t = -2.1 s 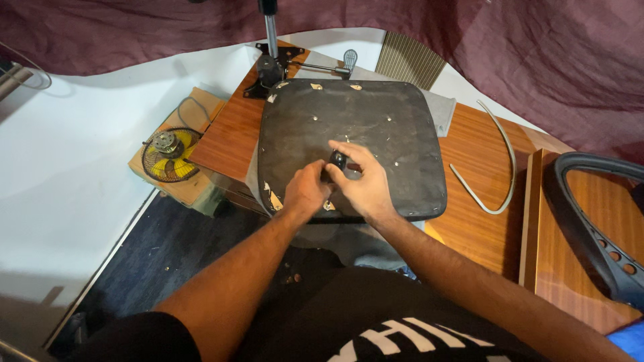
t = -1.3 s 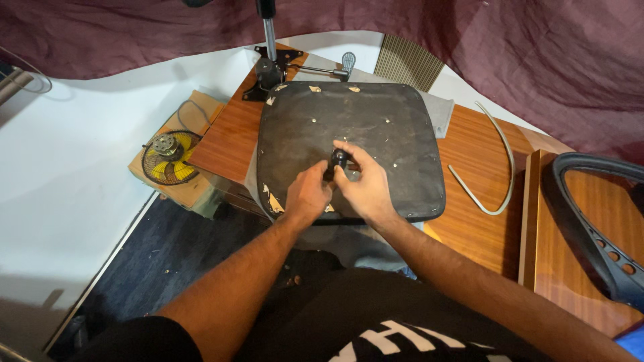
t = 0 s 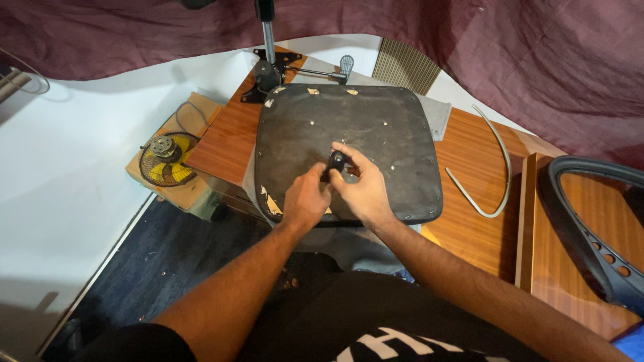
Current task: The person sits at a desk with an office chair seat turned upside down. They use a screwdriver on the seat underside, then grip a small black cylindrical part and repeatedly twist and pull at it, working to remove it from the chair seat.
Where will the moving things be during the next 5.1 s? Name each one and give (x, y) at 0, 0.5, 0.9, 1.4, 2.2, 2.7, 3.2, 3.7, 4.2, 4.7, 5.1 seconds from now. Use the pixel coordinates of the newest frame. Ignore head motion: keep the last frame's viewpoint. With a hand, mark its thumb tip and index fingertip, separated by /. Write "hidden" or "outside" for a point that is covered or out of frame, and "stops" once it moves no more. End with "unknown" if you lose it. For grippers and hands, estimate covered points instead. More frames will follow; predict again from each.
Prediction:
left hand: (334, 185)/(326, 168) (335, 184)/(323, 173) (332, 184)/(322, 170) (334, 186)/(322, 175) (329, 194)/(326, 180) (326, 207)/(325, 192) (323, 209)/(324, 205) (330, 211)/(321, 205) (329, 214)/(320, 209) (325, 209)/(326, 203) (328, 212)/(321, 208)
right hand: (332, 173)/(333, 144) (329, 175)/(330, 148) (329, 176)/(332, 146) (330, 175)/(331, 149) (332, 179)/(335, 152) (336, 175)/(338, 145) (327, 174)/(327, 152) (331, 172)/(330, 144) (334, 174)/(334, 146) (339, 174)/(340, 146) (345, 168)/(350, 140)

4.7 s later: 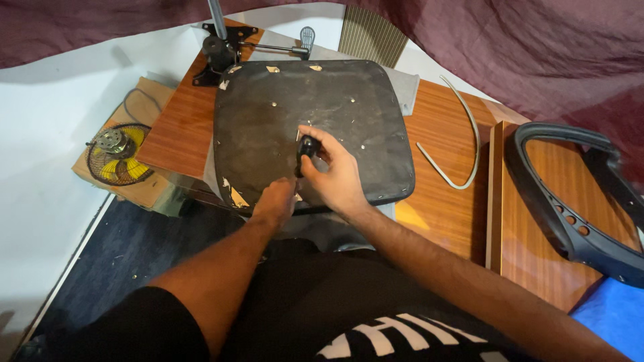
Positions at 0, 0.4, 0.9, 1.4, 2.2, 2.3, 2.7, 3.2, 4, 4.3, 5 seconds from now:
black-handled screwdriver: (303, 161) (307, 154) (337, 161) (334, 164) (334, 161) (335, 160) (334, 159) (336, 162) (336, 169) (344, 168) (336, 167)
long metal screw: hidden hidden hidden hidden hidden hidden hidden hidden (302, 168) (297, 157) (284, 130)
left hand: (295, 195)/(295, 188) (299, 197)/(291, 193) (301, 197)/(295, 191) (299, 198)/(295, 194) (292, 202)/(297, 197) (294, 202)/(298, 197) (299, 201)/(300, 198) (301, 201)/(303, 191) (308, 168)/(301, 169) (302, 165)/(302, 144) (280, 218)/(296, 197)
right hand: (302, 158)/(300, 127) (307, 151)/(310, 120) (337, 157)/(344, 131) (332, 163)/(336, 139) (332, 159)/(336, 133) (332, 158)/(337, 133) (333, 158)/(337, 131) (332, 162)/(339, 137) (334, 165)/(344, 143) (345, 165)/(359, 146) (359, 164)/(375, 162)

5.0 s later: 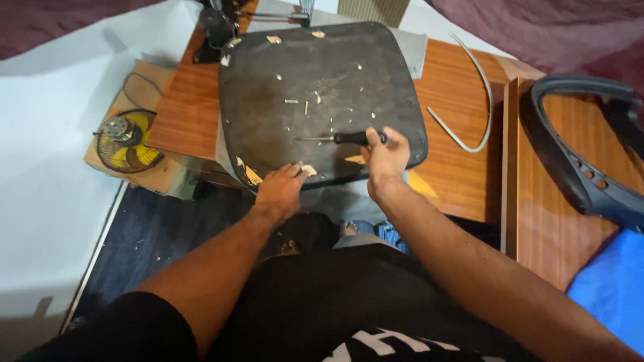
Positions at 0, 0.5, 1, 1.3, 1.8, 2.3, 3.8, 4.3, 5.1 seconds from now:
black-handled screwdriver: (344, 138) (325, 118) (349, 113) (389, 98) (419, 93) (418, 99) (405, 116) (387, 126) (379, 135)
long metal screw: (306, 108) (306, 108) (306, 108) (306, 108) (306, 108) (316, 105) (340, 146) (322, 116) (310, 117)
left hand: (292, 194)/(306, 172) (284, 184)/(290, 171) (303, 168)/(302, 142) (327, 158)/(321, 132) (327, 139)/(322, 125) (306, 126)/(302, 108) (328, 155)/(324, 148) (315, 144)/(314, 129) (340, 187)/(347, 171)
right hand: (368, 133)/(384, 130) (347, 119)/(349, 124) (374, 97)/(377, 101) (416, 74)/(418, 75) (422, 78)/(433, 65) (420, 88)/(429, 74) (406, 109)/(412, 94) (388, 119)/(391, 103) (381, 128)/(384, 113)

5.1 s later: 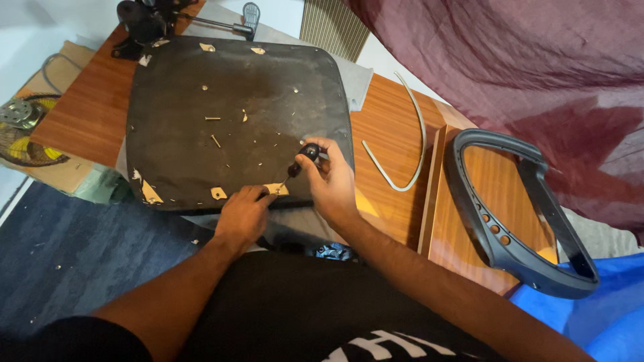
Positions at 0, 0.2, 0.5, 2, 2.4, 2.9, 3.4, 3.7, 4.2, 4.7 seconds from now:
black-handled screwdriver: (298, 166) (294, 168) (292, 169) (296, 168) (287, 165) (281, 162) (276, 160) (275, 162) (271, 157) (273, 155)
left hand: (263, 212)/(274, 195) (265, 214)/(275, 195) (266, 212)/(275, 195) (300, 177)/(292, 169) (291, 174)/(283, 167) (286, 173)/(277, 162) (285, 173)/(273, 154) (280, 173)/(265, 164) (274, 166)/(264, 150) (279, 160)/(268, 148)
right hand: (300, 160)/(306, 144) (295, 161)/(303, 144) (292, 162)/(300, 144) (294, 168)/(294, 144) (285, 167)/(285, 131) (283, 168)/(279, 137) (280, 167)/(279, 136) (271, 170)/(270, 138) (269, 165)/(269, 135) (272, 160)/(270, 130)

